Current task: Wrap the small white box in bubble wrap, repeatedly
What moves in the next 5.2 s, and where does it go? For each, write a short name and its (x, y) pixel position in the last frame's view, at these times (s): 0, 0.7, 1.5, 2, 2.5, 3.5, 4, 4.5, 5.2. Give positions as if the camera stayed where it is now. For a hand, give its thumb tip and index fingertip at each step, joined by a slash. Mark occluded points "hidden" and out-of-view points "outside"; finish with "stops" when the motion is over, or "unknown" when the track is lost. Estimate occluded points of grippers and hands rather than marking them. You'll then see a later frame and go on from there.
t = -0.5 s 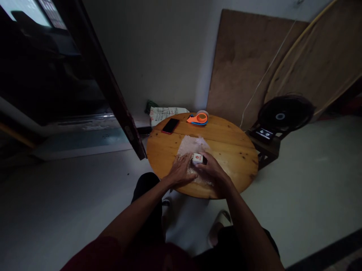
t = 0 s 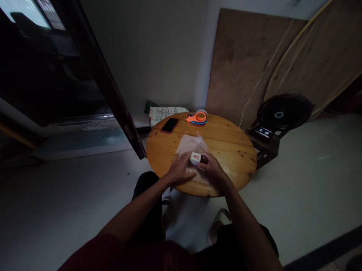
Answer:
bubble wrap sheet: (192, 157) (193, 157) (194, 152) (196, 151) (196, 152) (196, 152) (196, 152) (194, 151) (192, 151)
left hand: (195, 175)/(192, 152) (184, 172)/(188, 162) (187, 166)/(190, 167) (190, 154)/(191, 154) (196, 156)/(193, 157) (195, 156)/(192, 157) (194, 157)/(196, 154) (194, 156)/(197, 154) (186, 156)/(186, 152)
right hand: (198, 165)/(197, 157) (198, 165)/(199, 157) (202, 162)/(200, 154) (204, 160)/(203, 159) (205, 159)/(203, 159) (206, 157)/(204, 158) (205, 157)/(205, 157) (198, 163)/(196, 157) (198, 163)/(195, 158)

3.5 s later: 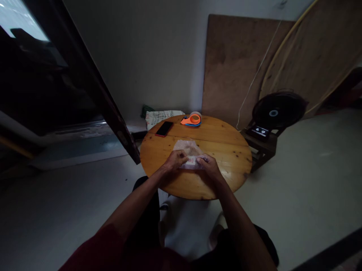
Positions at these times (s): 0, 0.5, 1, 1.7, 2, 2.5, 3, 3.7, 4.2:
left hand: (188, 159)/(185, 160) (187, 159)/(190, 156) (187, 159)/(191, 156) (179, 159)/(180, 155) (175, 159)/(171, 154) (178, 160)/(175, 161) (186, 157)/(184, 159) (187, 162)/(190, 163) (192, 164)/(193, 164)
right hand: (198, 159)/(197, 161) (198, 159)/(199, 159) (191, 165)/(189, 160) (191, 165)/(188, 160) (191, 165)/(188, 160) (192, 164)/(185, 158) (191, 165)/(186, 161) (192, 164)/(191, 156) (204, 160)/(206, 150)

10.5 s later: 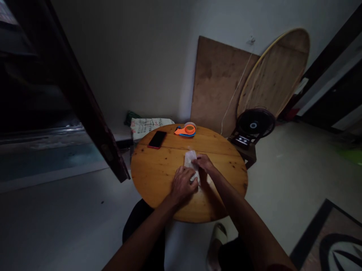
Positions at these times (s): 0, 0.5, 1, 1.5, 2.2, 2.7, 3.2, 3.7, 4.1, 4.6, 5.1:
bubble wrap sheet: (192, 165) (195, 165) (193, 169) (193, 176) (193, 183) stops
left hand: (196, 179)/(196, 176) (196, 179)/(197, 174) (195, 177)/(187, 168) (193, 177)/(190, 173) (190, 188)/(193, 179) (190, 184)/(192, 180) (196, 180)/(196, 176) (195, 183)/(196, 173) (194, 181)/(194, 175) stops
right hand: (193, 161)/(194, 162) (196, 165)/(195, 162) (197, 171)/(197, 170) (199, 178)/(195, 176) (199, 188)/(194, 181) (200, 184)/(194, 181) (200, 183)/(196, 178) (197, 181)/(196, 177) stops

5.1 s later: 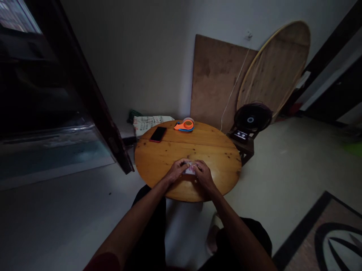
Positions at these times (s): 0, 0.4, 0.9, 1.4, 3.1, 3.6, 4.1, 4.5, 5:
left hand: (191, 165)/(192, 163) (191, 164)/(192, 164) (190, 164)/(192, 164) (188, 162)/(191, 160) (177, 163)/(180, 159) unknown

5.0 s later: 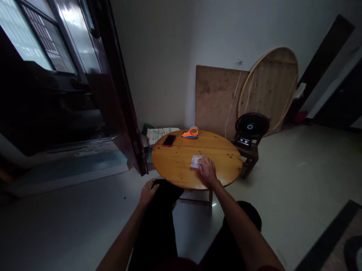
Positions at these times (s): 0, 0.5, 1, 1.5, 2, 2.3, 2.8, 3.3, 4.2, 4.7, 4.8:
left hand: (158, 184)/(158, 179) (195, 168)/(199, 161) (198, 166)/(201, 161) stops
right hand: (199, 164)/(198, 162) (200, 165)/(198, 162) (210, 161)/(208, 158) (199, 153)/(198, 153) (199, 154)/(199, 157) (199, 156)/(199, 160) (199, 160)/(198, 161) (204, 152)/(202, 153) (202, 157)/(199, 158) (199, 156)/(199, 158) (198, 156)/(199, 159)

